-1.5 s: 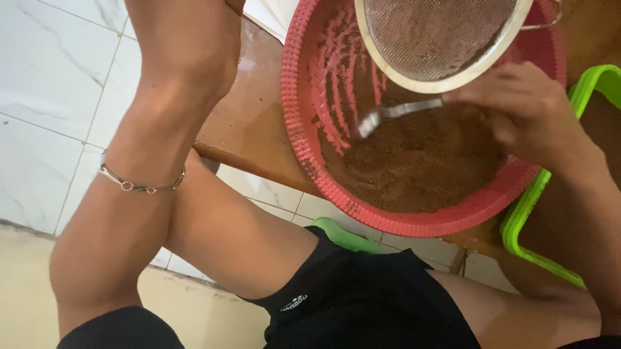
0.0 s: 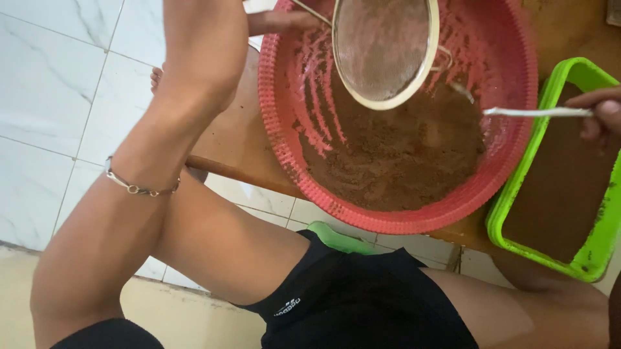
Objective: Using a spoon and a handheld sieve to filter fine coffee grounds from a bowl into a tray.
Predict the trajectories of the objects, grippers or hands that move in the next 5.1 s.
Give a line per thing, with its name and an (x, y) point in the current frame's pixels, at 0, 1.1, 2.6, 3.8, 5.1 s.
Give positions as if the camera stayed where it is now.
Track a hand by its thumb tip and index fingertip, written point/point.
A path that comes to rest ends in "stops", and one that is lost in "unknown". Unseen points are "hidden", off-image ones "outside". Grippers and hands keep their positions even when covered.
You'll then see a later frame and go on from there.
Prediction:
metal mesh sieve with wire handle: (383, 47) (403, 79) (412, 74) (544, 115) outside
metal spoon: (519, 112) (467, 78) (566, 185) stops
left hand: outside outside outside/(295, 1) (421, 90)/(449, 93) (591, 93)/(582, 103)
right hand: (601, 101)/(573, 102) (533, 113)/(528, 96) (615, 214)/outside outside outside

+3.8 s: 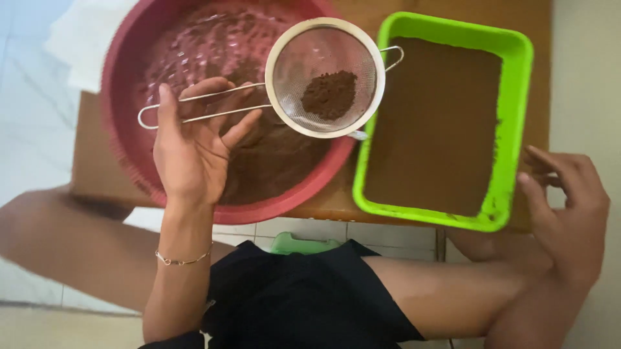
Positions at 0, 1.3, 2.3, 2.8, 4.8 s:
metal mesh sieve with wire handle: (323, 78) (440, 91) (431, 101) (428, 94) (458, 61)
left hand: (161, 93)/(211, 85) (308, 51)/(342, 57) (318, 23)/(353, 46) (320, 4)/(351, 29) outside
right hand: (521, 181)/(532, 150) (548, 146)/(550, 132) (545, 154)/(552, 138) (544, 156)/(551, 141) (528, 162)/(534, 147)

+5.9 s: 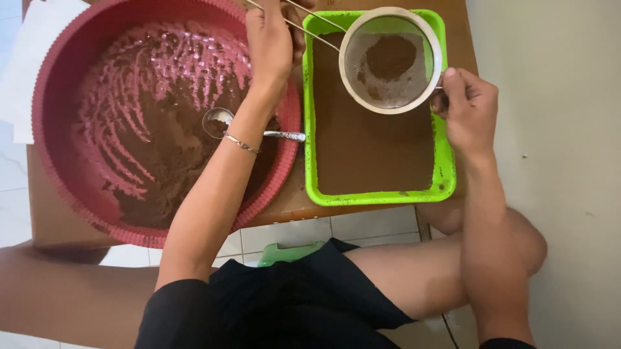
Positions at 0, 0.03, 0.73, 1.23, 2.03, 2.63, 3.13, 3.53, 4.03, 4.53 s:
metal mesh sieve with wire handle: (389, 60) (388, 61) (370, 46) (363, 73) (379, 46) (387, 57) (404, 53) (410, 65) (418, 73) (419, 70)
left hand: outside/(305, 23) outside/(300, 31) outside/(283, 12) outside/(294, 11) outside/(298, 10) outside/(314, 1) outside outside/(343, 0) outside/(352, 8) outside/(355, 11)
right hand: (449, 73)/(435, 93) (448, 75)/(434, 92) (504, 72)/(465, 85) (529, 72)/(486, 84) (531, 74)/(491, 83) (535, 75)/(495, 86) (538, 78)/(497, 86) (553, 78)/(510, 85) (561, 77)/(515, 83) (566, 77)/(519, 84)

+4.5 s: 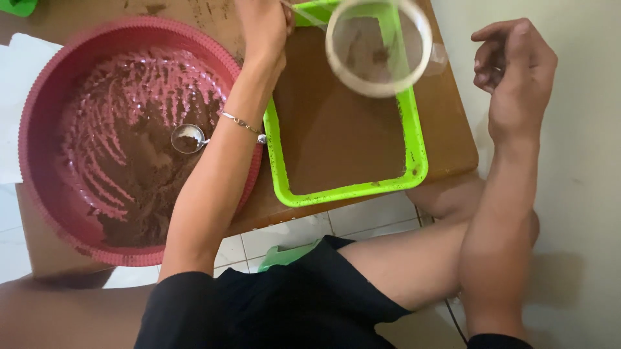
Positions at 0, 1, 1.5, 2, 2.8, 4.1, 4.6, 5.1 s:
metal mesh sieve with wire handle: (378, 46) (386, 62) (382, 73) (386, 80) (363, 80) (104, 129) (46, 187) (15, 181)
metal spoon: (207, 142) (207, 142) (207, 142) (207, 142) (207, 142) (229, 122) (236, 120) (227, 93)
left hand: outside outside/(310, 4) outside/(310, 13) outside/(315, 14) (228, 14)/(275, 40) outside outside outside
right hand: (524, 26)/(479, 41) (526, 23)/(481, 37) (525, 24)/(480, 39) (523, 23)/(478, 37) (508, 12)/(470, 31) (254, 122)/(244, 96) (250, 121)/(245, 100) (249, 99)/(258, 89)

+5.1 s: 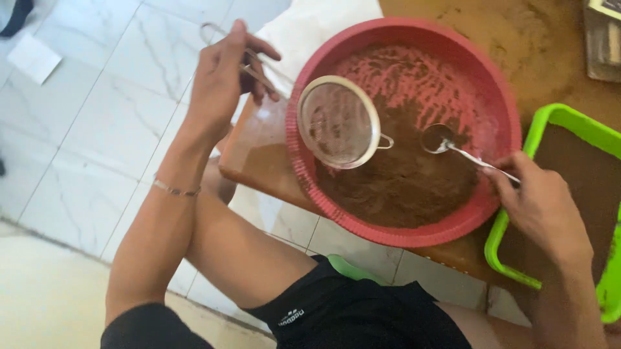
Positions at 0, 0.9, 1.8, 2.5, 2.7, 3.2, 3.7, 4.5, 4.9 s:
metal mesh sieve with wire handle: (338, 122) (354, 138) (352, 134) (354, 135) (357, 136) (364, 136) (359, 130) (364, 117) (372, 99)
metal spoon: (468, 156) (493, 181) (496, 191) (470, 193) (468, 193) (475, 193) (490, 193) (445, 191) (475, 180)
left hand: (238, 26)/(277, 60) (267, 26)/(305, 64) (257, 30)/(298, 65) (267, 30)/(305, 66) (269, 31)/(308, 67) (264, 39)/(294, 30) (266, 46)/(302, 64) (266, 46)/(300, 61) (266, 44)/(298, 56)
right hand: (492, 178)/(500, 174) (509, 192)/(504, 183) (533, 198)/(514, 196) (504, 197)/(486, 191) (508, 196)/(489, 191) (514, 194)/(496, 190) (534, 198)/(516, 190) (473, 195)/(461, 187) (518, 185)/(503, 177)

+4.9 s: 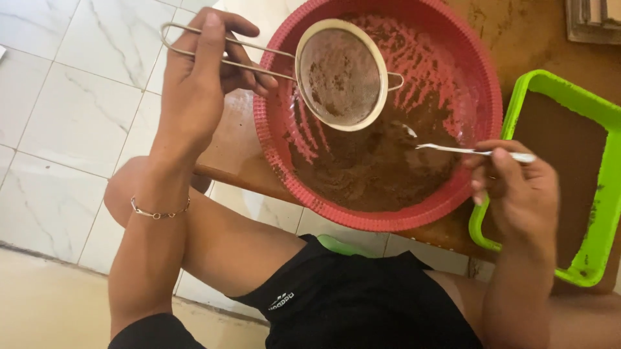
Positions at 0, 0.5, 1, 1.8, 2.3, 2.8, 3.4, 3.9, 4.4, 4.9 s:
metal mesh sieve with wire handle: (341, 75) (369, 100) (364, 97) (356, 77) (355, 90) (350, 95) (346, 95) (342, 92) (352, 73) (353, 80)
metal spoon: (456, 149) (417, 109) (420, 114) (510, 125) (487, 139) (468, 149) (460, 166) (498, 149) (456, 189) (486, 151)
left hand: (211, 20)/(253, 32) (232, 30)/(273, 42) (230, 28)/(271, 39) (212, 23)/(256, 34) (215, 26)/(256, 38) (214, 25)/(253, 38) (210, 21)/(254, 41) (208, 18)/(251, 35) (220, 19)/(246, 28) (223, 19)/(246, 41)
right hand: (498, 151)/(483, 144) (447, 129)/(435, 110) (453, 150)/(440, 135) (572, 144)/(557, 131) (537, 159)/(523, 146) (509, 162)/(496, 151) (492, 171)/(483, 162) (526, 168)/(517, 159) (465, 208)/(461, 194) (502, 178)/(488, 158)

